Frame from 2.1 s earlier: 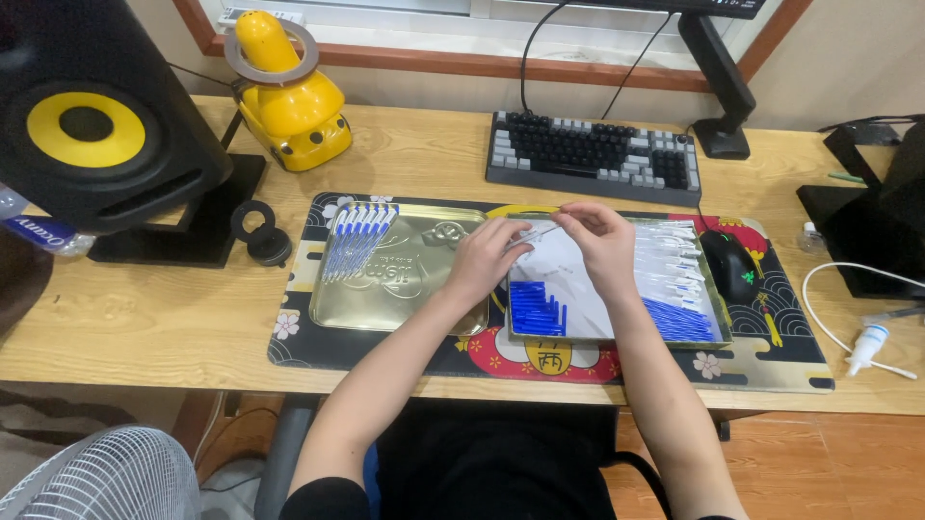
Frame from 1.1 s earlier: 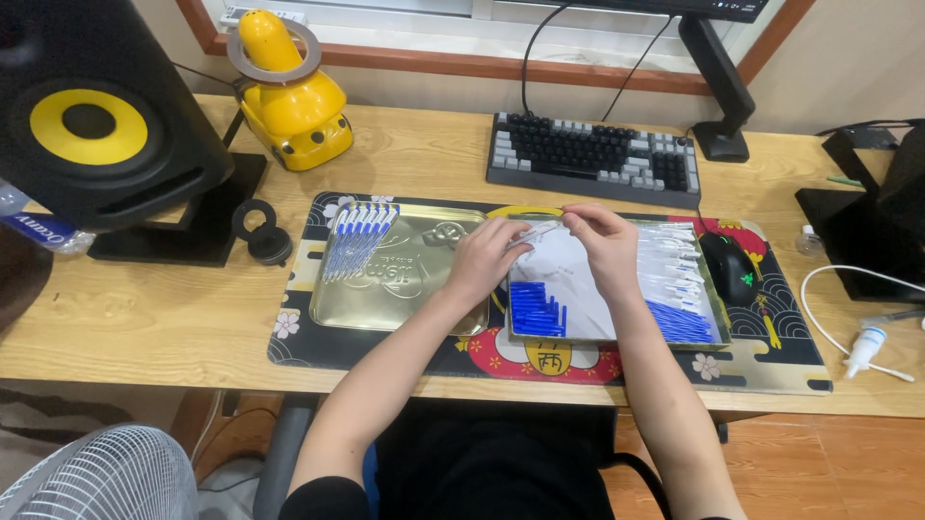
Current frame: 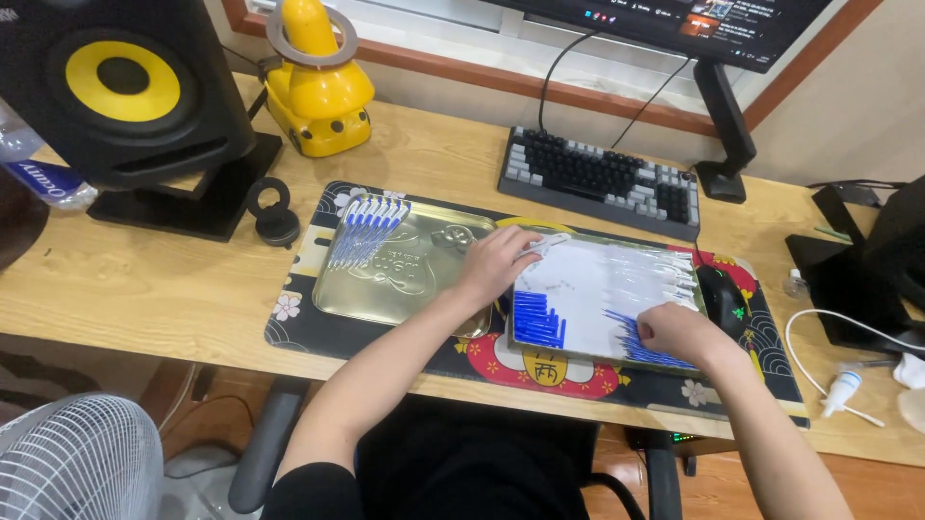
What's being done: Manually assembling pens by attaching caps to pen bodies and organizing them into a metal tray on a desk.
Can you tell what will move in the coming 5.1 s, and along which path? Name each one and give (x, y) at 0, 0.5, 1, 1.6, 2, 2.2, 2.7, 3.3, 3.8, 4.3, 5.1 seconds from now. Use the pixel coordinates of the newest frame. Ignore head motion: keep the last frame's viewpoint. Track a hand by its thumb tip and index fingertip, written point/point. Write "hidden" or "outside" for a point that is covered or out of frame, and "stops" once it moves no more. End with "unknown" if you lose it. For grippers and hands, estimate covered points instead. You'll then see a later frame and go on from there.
thin blue ink refill: hidden hidden (599, 255) (612, 227) (602, 231) (585, 238) hidden hidden hidden hidden hidden
blue pen plunger cap: (555, 328) (555, 328) (555, 328) (555, 328) (555, 328) (555, 328) (555, 328) (556, 324) (584, 247) (586, 237) (577, 241)
right hand: (647, 344)/(644, 343) (661, 324)/(656, 326) (600, 239)/(593, 232) (596, 237)/(597, 227) (584, 240)/(587, 229) (570, 245)/(572, 238) (558, 308)/(558, 296) (555, 326)/(554, 315) (604, 244)/(607, 234) (607, 233)/(609, 227) (596, 241)/(598, 234)

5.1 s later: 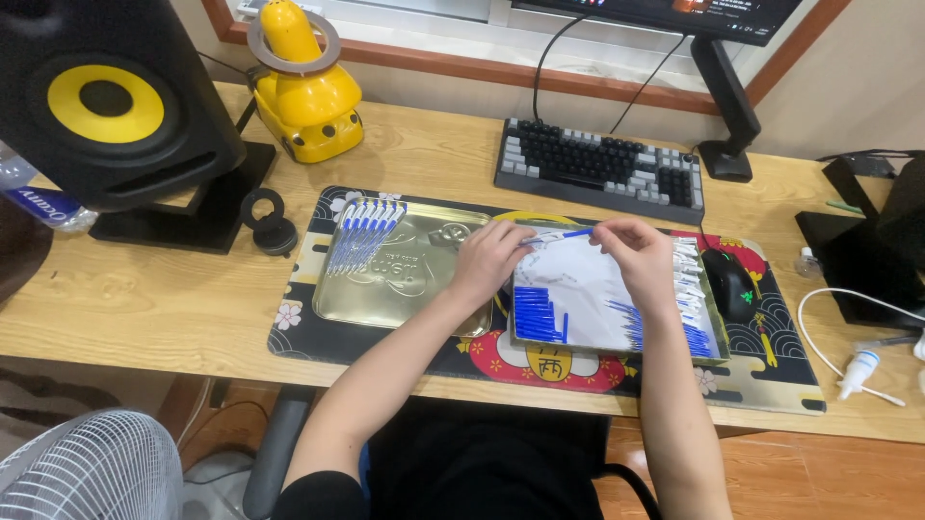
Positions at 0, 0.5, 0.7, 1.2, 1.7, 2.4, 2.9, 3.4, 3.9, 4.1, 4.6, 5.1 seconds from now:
blue pen plunger cap: (577, 233) (572, 237) (569, 237) (550, 229) hidden hidden hidden hidden hidden hidden hidden hidden
right hand: (595, 232)/(597, 225) (586, 241)/(588, 230) (583, 239)/(588, 228) (570, 248)/(566, 219) (573, 249)/(572, 213) (571, 251)/(562, 226) (572, 251)/(563, 226) (577, 247)/(565, 225) (577, 250)/(561, 236) (583, 244)/(568, 232) stops

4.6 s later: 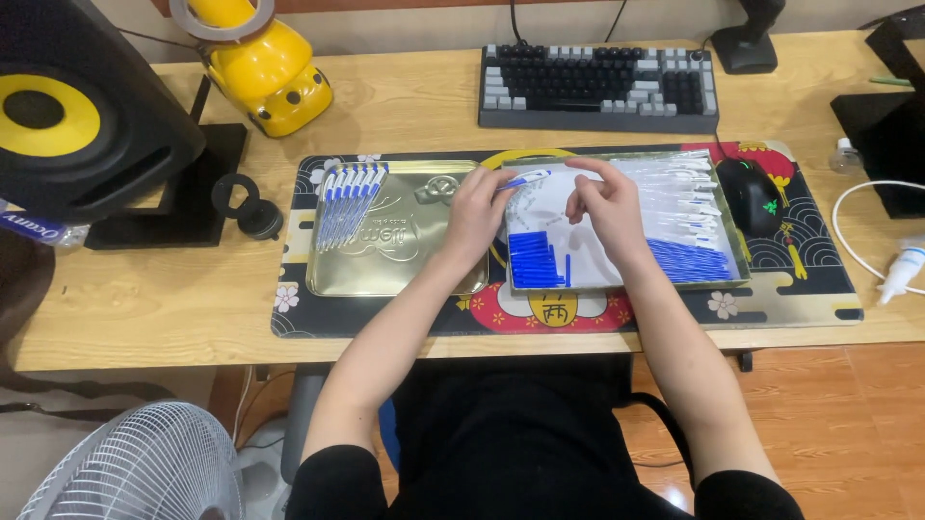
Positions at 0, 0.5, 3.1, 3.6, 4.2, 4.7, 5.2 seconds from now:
clear pen barrel with white clip: (516, 182) (515, 183) (383, 185) (385, 185) (373, 203) stops
left hand: (516, 189)/(515, 175) (513, 190)/(514, 179) (385, 202)/(375, 198) (388, 193)/(382, 184) (455, 167)/(453, 160) (463, 186)/(466, 179) (471, 187)/(473, 183)

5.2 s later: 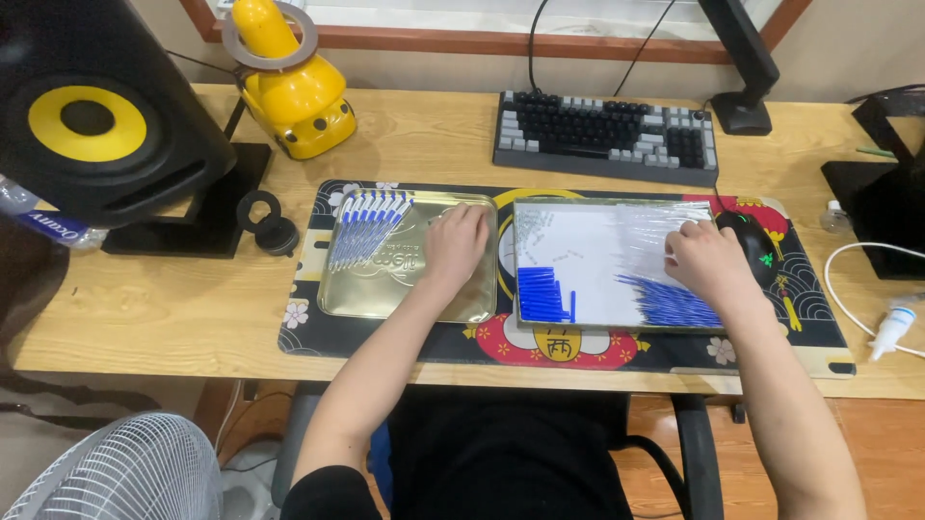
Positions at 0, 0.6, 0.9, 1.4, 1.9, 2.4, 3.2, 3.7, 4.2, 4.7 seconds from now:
clear pen barrel with white clip: hidden (544, 230) (503, 191) (509, 204) (507, 209) (507, 226) (516, 235) (514, 239) stops
left hand: (484, 220)/(486, 216) (523, 234)/(535, 215) (476, 220)/(497, 190) (501, 217)/(503, 203) (504, 221)/(513, 207) (518, 232)/(512, 212) (531, 241)/(525, 231) (533, 244)/(524, 235) (534, 245)/(533, 232) (534, 249)/(537, 231)
right hand: (666, 261)/(673, 253) (547, 232)/(543, 217) (584, 206)/(578, 204) (571, 264)/(567, 254) (568, 266)/(561, 257) (573, 271)/(564, 257) (564, 240)/(559, 228) (548, 237)/(543, 228) (543, 239)/(538, 229) (545, 236)/(544, 223)

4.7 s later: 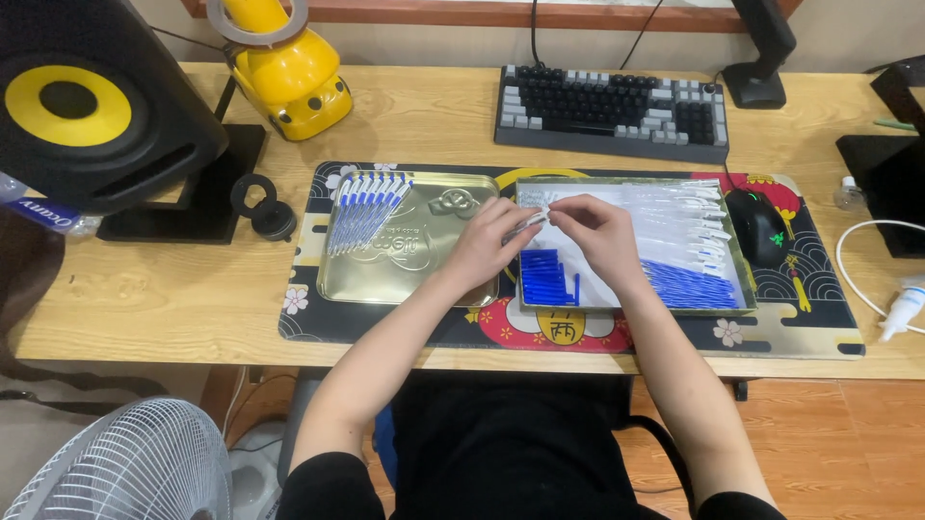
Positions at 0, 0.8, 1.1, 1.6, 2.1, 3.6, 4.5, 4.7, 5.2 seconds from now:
blue pen plunger cap: (577, 289) (577, 289) (577, 289) (577, 289) (577, 289) (577, 289) (577, 289) (575, 289) (584, 271)
left hand: (537, 230)/(540, 211) (526, 216)/(527, 197) (526, 221)/(531, 200) (526, 225)/(533, 205) (525, 227)/(532, 208) (530, 233)/(530, 216) stops
right hand: (549, 217)/(547, 204) (620, 262)/(618, 258) (656, 270)/(652, 265) (658, 274)/(663, 259) (657, 271)/(663, 265) (592, 192)/(600, 177) (570, 256)/(570, 248) (571, 283)/(570, 273) (591, 264)/(584, 253)

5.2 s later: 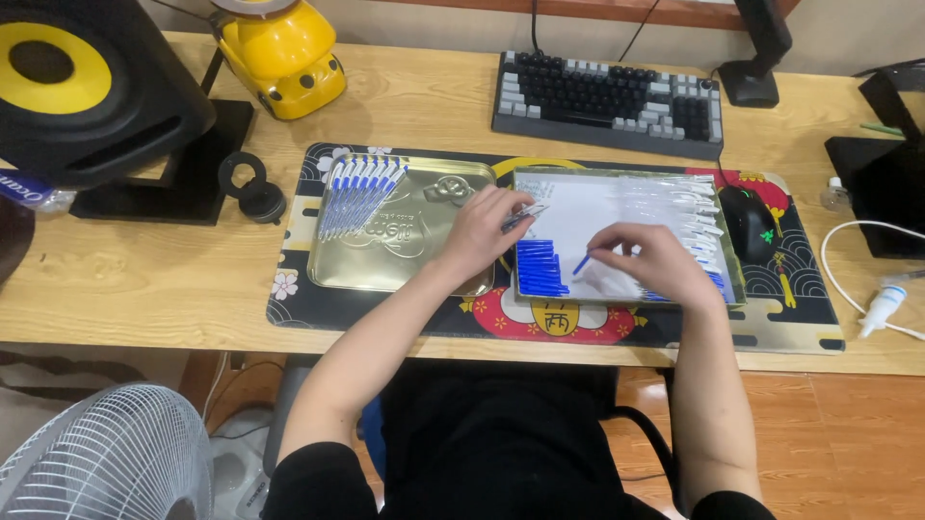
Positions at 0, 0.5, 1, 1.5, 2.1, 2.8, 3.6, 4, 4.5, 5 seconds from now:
clear pen barrel with white clip: (519, 217) (521, 216) (523, 216) (522, 217) (523, 216) (516, 210) (530, 213) (526, 198) stops
blue pen plunger cap: (582, 263) (588, 192) (573, 201) (568, 201) (567, 204) (557, 199) hidden hidden hidden hidden
right hand: (593, 256)/(586, 245) (609, 187)/(614, 178) (590, 195)/(595, 182) (582, 193)/(586, 190) (581, 192)/(587, 191) (570, 202)/(567, 189) (564, 215)/(565, 195) (577, 207)/(565, 191) stops

